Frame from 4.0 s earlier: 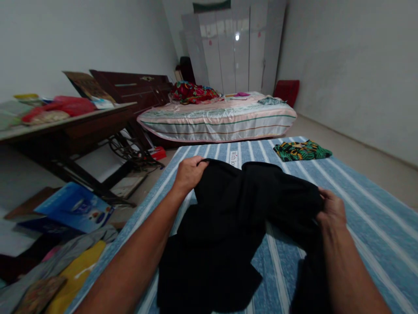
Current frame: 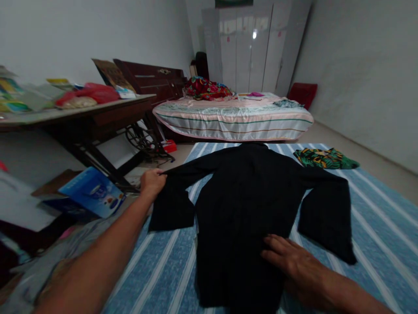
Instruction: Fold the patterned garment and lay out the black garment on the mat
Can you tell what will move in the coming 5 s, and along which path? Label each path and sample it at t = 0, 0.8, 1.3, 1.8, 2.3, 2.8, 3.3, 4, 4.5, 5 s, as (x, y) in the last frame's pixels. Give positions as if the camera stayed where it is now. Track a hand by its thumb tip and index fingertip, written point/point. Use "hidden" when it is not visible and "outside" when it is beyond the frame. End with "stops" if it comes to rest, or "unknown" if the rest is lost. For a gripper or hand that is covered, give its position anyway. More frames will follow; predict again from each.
black long-sleeved garment: (250, 199) (256, 207) (259, 211) (259, 218) (253, 215) (256, 221) (255, 219) (257, 213) (255, 204) (255, 209)
left hand: (166, 175)/(165, 172) (219, 240)/(211, 231) (237, 259)/(231, 241) (184, 259)/(179, 261) (180, 277)/(179, 262) (162, 284)/(156, 286) (163, 287)/(161, 290) (182, 255)/(185, 243) (195, 217)/(195, 215) (178, 236)/(180, 233)
right hand: (291, 282)/(255, 257) (338, 238)/(334, 225) (336, 239)/(335, 238) (338, 261)/(335, 252) (319, 293)/(315, 259) (391, 305)/(378, 274) (357, 301)/(358, 273) (321, 284)/(316, 284) outside/(223, 292) outside

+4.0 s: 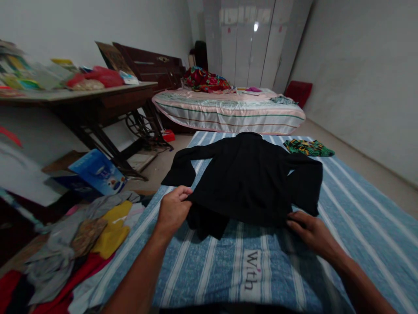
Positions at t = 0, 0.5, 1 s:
left hand: (192, 200)/(194, 194) (200, 180)/(200, 179) (189, 190)/(189, 189)
right hand: (287, 221)/(285, 224) (216, 243)/(220, 232) (251, 250)/(246, 254)

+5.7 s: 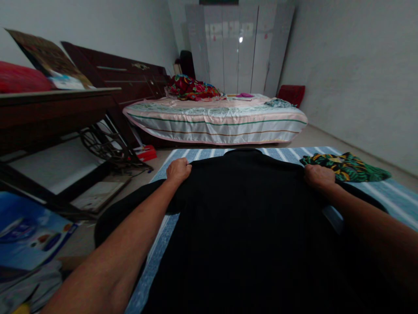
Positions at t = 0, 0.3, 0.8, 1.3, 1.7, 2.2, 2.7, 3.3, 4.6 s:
black long-sleeved garment: (248, 229) (247, 226) (249, 222) (247, 221) (248, 219) (245, 219) stops
left hand: (190, 166)/(189, 167) (209, 167)/(209, 167) (231, 173)/(231, 168) (236, 171)/(236, 166) (236, 172)/(237, 165) (236, 172)/(237, 166) (236, 172)/(237, 168) (236, 170)/(237, 170) (157, 167)/(156, 169)
right hand: (307, 174)/(307, 174) (285, 169)/(286, 166) (245, 179)/(248, 172) (244, 179)/(248, 172) (241, 170)/(243, 168) (240, 170)/(238, 169) stops

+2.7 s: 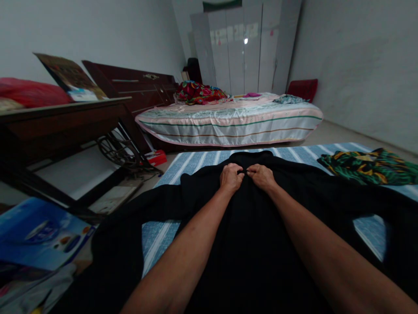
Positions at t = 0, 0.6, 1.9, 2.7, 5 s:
left hand: (243, 175)/(244, 171) (242, 172)/(244, 173) (160, 172)/(159, 174) (202, 214)/(208, 216) (152, 312)/(163, 310)

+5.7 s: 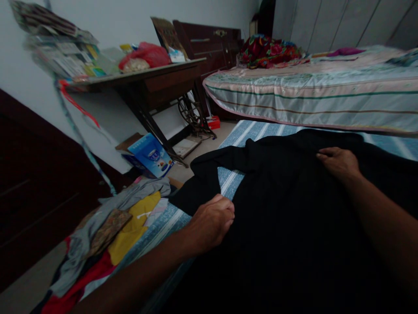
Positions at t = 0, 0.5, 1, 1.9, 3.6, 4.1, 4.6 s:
black long-sleeved garment: (307, 218) (306, 218) (308, 219) (303, 218) (298, 231) (302, 240) (307, 256)
left hand: (230, 221)/(231, 228) (213, 190)/(215, 196) (234, 216)/(233, 219) (225, 206)/(230, 203) (229, 283)/(223, 254) (224, 297)/(216, 267) unknown
right hand: (318, 155)/(319, 153) (317, 155)/(318, 153) (317, 155)/(319, 153) (317, 154)/(318, 152) outside unknown

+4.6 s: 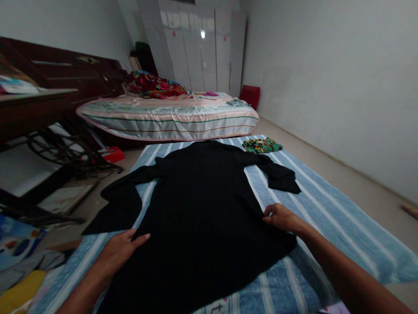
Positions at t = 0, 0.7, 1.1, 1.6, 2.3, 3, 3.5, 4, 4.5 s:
black long-sleeved garment: (201, 205) (204, 200) (204, 198) (204, 198) (204, 199) (209, 202) stops
right hand: (264, 218)/(265, 219) (254, 203)/(257, 203) (252, 200)/(254, 200) (253, 200)/(255, 201) (253, 201)/(254, 201) (254, 202)/(255, 201) (256, 204)/(257, 201) (262, 208)/(263, 209) (285, 246)/(284, 226)

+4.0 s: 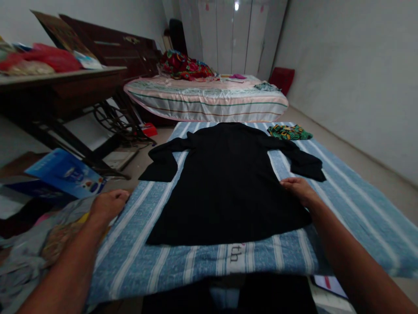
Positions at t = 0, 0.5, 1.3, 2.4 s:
left hand: (127, 194)/(129, 197) (185, 246)/(192, 219) (209, 250)/(212, 235) (234, 237)/(235, 234)
right hand: (279, 184)/(280, 186) (297, 217)/(298, 204) (265, 215)/(260, 215) (260, 209)/(254, 206)

